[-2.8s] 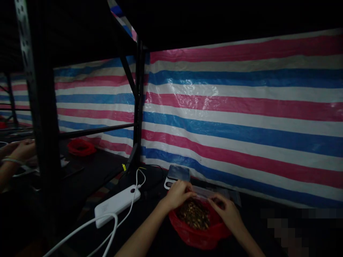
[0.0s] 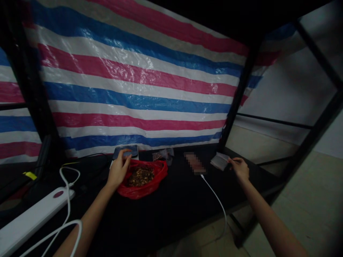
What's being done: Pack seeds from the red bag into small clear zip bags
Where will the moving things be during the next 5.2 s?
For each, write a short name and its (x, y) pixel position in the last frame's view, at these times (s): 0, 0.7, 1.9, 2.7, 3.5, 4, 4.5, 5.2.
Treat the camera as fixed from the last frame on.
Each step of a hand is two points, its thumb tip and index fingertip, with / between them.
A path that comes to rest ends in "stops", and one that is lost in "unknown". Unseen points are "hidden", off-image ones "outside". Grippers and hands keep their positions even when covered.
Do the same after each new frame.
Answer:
small clear zip bag: (159, 156) (159, 156) (159, 156) (159, 156) (159, 156) (157, 154) (151, 151) (140, 157)
left hand: (132, 156)/(131, 152) (133, 159)/(134, 157) (133, 159)/(133, 159) (132, 159)/(132, 158) (132, 159)/(133, 158) (134, 160)/(136, 159) (141, 163)/(141, 163) (141, 159)/(144, 161)

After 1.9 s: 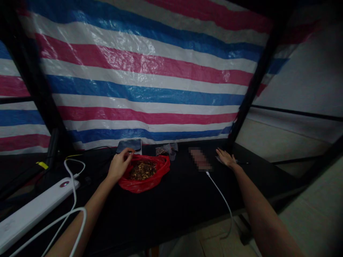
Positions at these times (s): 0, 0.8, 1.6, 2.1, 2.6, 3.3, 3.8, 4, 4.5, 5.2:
small clear zip bag: (163, 150) (163, 150) (163, 150) (160, 148) (153, 145) (138, 151) (134, 155) (133, 155) (139, 155) (142, 152)
left hand: (134, 153)/(135, 152) (133, 152)/(133, 151) (132, 152)/(134, 151) (135, 154)/(138, 153) (142, 156)/(142, 157) (141, 153)/(145, 155) (145, 161)/(145, 162) (145, 160)/(145, 162) (141, 156)/(140, 162) (138, 150)/(137, 152)
right hand: (218, 152)/(217, 147) (228, 153)/(230, 154) (184, 140)/(188, 142) (165, 145)/(171, 145) (154, 140)/(155, 141) (149, 149)/(142, 150) (142, 159)/(141, 158) (143, 159)/(140, 158) (149, 152)/(147, 151) (150, 152)/(148, 149)

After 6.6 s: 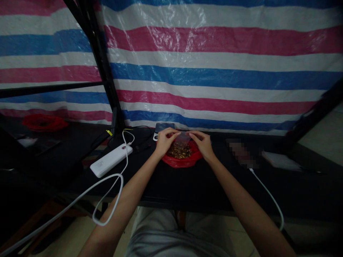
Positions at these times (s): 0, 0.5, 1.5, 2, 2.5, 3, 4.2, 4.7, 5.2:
small clear zip bag: (183, 139) (183, 141) (183, 137) (185, 139) (185, 143) (186, 145) (181, 141) (194, 131) (311, 147)
left hand: (180, 133)/(181, 133) (182, 137)/(181, 132) (180, 143)/(178, 141) (180, 142)/(179, 142) (179, 142)/(183, 143) (179, 142)/(183, 142) (174, 137)/(173, 140) (178, 139)/(176, 147) (166, 132)/(164, 133)
right hand: (189, 134)/(187, 132) (189, 135)/(187, 134) (185, 141)/(184, 140) (186, 144)/(186, 143) (188, 142)/(185, 143) (185, 143)/(184, 143) (187, 139)/(184, 139) (204, 127)/(201, 128) (328, 150)/(340, 148)

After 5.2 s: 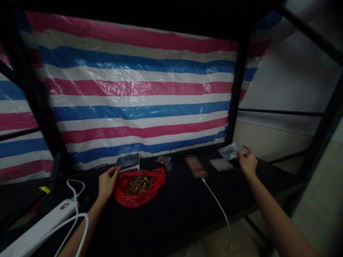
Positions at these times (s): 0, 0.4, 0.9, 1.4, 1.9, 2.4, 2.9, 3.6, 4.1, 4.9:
small clear zip bag: (228, 151) (221, 162) (216, 166) stops
small clear zip bag: (163, 160) (163, 160) (163, 160) (162, 158) (129, 160) (131, 164) (131, 168) (135, 170) (135, 170) (129, 170)
left hand: (121, 171)/(121, 172) (122, 172)/(122, 173) (120, 172)/(122, 174) (111, 172)/(114, 175) (133, 164)/(138, 166) (132, 165)/(134, 165) (134, 166)/(135, 170) (135, 167)/(137, 170) (137, 168)/(139, 170) (137, 173)/(139, 173)
right hand: (236, 151)/(241, 148) (228, 159)/(230, 156) (182, 154)/(174, 151) (165, 155)/(165, 156) (138, 159)/(137, 161) (137, 169)/(134, 165) (136, 170)/(134, 167) (138, 168)/(137, 168) (140, 170)/(138, 170) (136, 170)/(136, 170)

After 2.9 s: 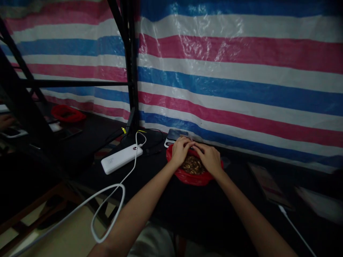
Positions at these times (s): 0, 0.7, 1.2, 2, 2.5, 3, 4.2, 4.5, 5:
small clear zip bag: (190, 142) (195, 147) (193, 146) (187, 143) (192, 145) (198, 146) (192, 143) (192, 148) (197, 147)
left hand: (194, 142)/(193, 146) (196, 143)/(196, 147) (193, 145)/(194, 147) (194, 150)/(194, 151) (199, 150)/(200, 153) (197, 151)/(197, 156) (189, 140)/(189, 140) (190, 143)/(188, 140) (199, 148)/(197, 140)
right hand: (195, 146)/(192, 142) (197, 146)/(194, 145) (198, 149)/(194, 147) (195, 147)/(192, 146) (200, 147)/(197, 148) (204, 147)/(202, 148) (199, 149)/(195, 143) (209, 156)/(199, 147) (203, 150)/(201, 144)

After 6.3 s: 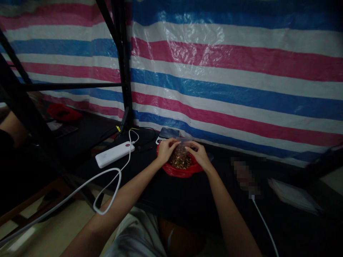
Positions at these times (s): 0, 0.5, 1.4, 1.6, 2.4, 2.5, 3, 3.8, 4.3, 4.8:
small clear zip bag: (182, 148) (185, 143) (185, 142) (183, 141) (183, 143) (184, 141) (182, 146) (182, 149) (184, 149) (185, 153)
left hand: (180, 142)/(180, 142) (181, 144)/(181, 143) (180, 144)/(179, 144) (180, 144)/(179, 145) (180, 146)/(179, 145) (181, 147)/(179, 146) (179, 149)/(176, 149) (178, 147)/(178, 148) (179, 149)/(181, 150) (179, 151)/(183, 151)
right hand: (186, 147)/(185, 143) (188, 146)/(187, 146) (188, 146)/(186, 146) (187, 147)/(186, 146) (187, 147)/(188, 148) (188, 146)/(188, 147) (187, 150)/(187, 149) (186, 150)/(184, 151) stops

